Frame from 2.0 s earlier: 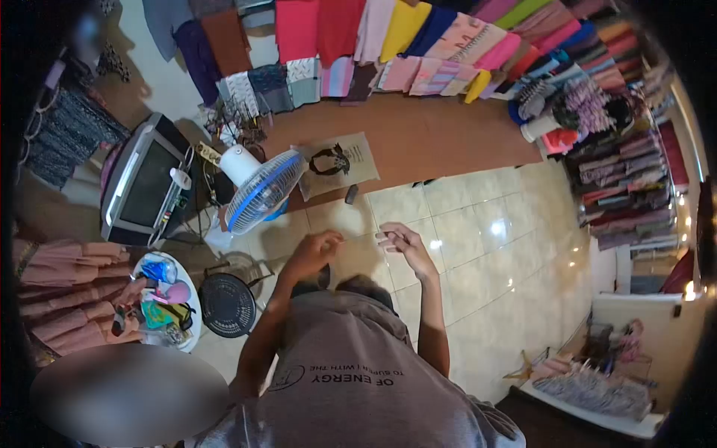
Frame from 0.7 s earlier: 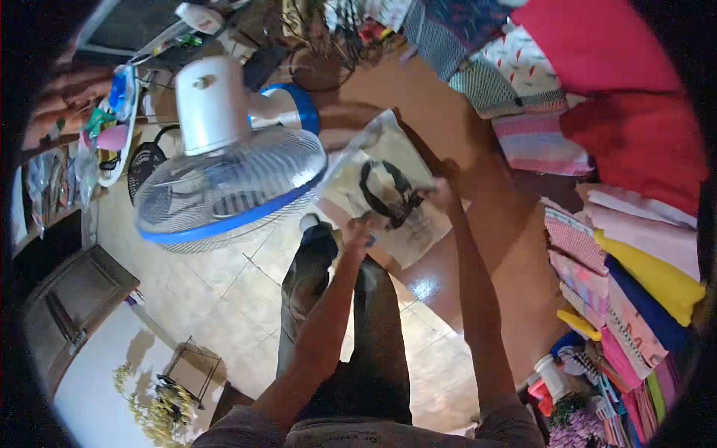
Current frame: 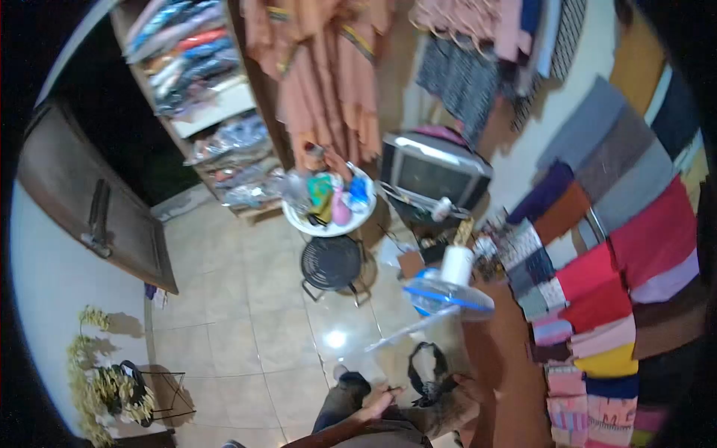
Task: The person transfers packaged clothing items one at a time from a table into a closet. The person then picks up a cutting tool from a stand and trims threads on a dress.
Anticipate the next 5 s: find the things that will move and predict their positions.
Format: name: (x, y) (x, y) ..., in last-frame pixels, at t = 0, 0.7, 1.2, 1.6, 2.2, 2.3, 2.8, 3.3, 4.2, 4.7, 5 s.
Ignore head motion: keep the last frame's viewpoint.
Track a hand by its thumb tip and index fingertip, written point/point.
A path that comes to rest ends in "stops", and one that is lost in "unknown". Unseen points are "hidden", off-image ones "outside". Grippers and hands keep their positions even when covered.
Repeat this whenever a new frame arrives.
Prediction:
cream garment in printed plastic bag: (426, 372) (179, 179) (151, 39) outside outside outside hidden hidden hidden hidden hidden
left hand: (404, 388)/(400, 385) (154, 192)/(149, 181) (124, 37)/(124, 30) outside outside outside (160, 9)/(163, 4) (239, 189)/(249, 191) (375, 357)/(387, 357) (431, 362)/(433, 360) (441, 366)/(441, 365)
right hand: (458, 375)/(461, 362) (201, 147)/(205, 142) outside/(164, 1) outside outside outside outside (241, 216)/(249, 202) (376, 394)/(385, 386) (457, 389)/(455, 384) (455, 380)/(451, 382)

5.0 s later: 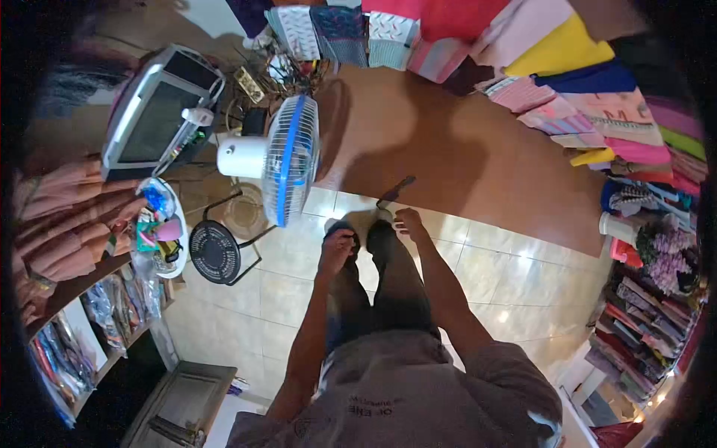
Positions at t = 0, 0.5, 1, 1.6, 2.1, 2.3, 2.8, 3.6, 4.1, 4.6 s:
flat black cutting tool: (395, 190) (397, 192) (372, 207) (225, 313) (144, 361) (137, 362) (127, 361) (97, 299) (90, 282) (87, 269)
long peach dress with gold trim: (65, 230) (65, 230) (65, 230) (65, 230) (65, 230) (65, 230) (65, 230) (48, 249) (65, 203) (63, 205)
left hand: (353, 238)/(353, 234) (367, 213)/(365, 212) (344, 246)/(340, 240) (238, 325)/(232, 320) (155, 365)/(153, 363) (147, 366)/(146, 364) (134, 368)/(132, 365) (87, 305)/(88, 296) (90, 235)/(87, 226) (83, 231)/(81, 223)
right hand: (395, 210)/(395, 213) (384, 199)/(384, 202) (381, 225)/(380, 221) (218, 318)/(214, 310) (136, 359)/(131, 353) (130, 361)/(127, 356) (120, 359)/(117, 357) (90, 297)/(89, 291) (83, 277)/(83, 273) (81, 263)/(80, 260)

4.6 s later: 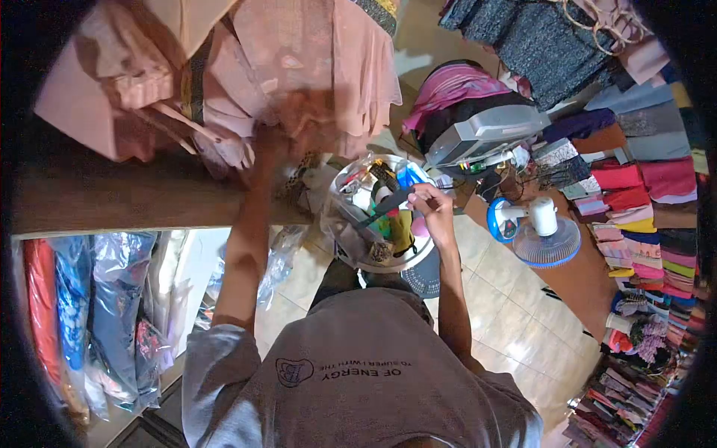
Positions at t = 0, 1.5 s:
long peach dress with gold trim: (252, 73) (308, 94)
left hand: (285, 137)/(283, 124) (338, 227)/(336, 219)
right hand: (411, 196)/(409, 190) (350, 179)/(349, 174)

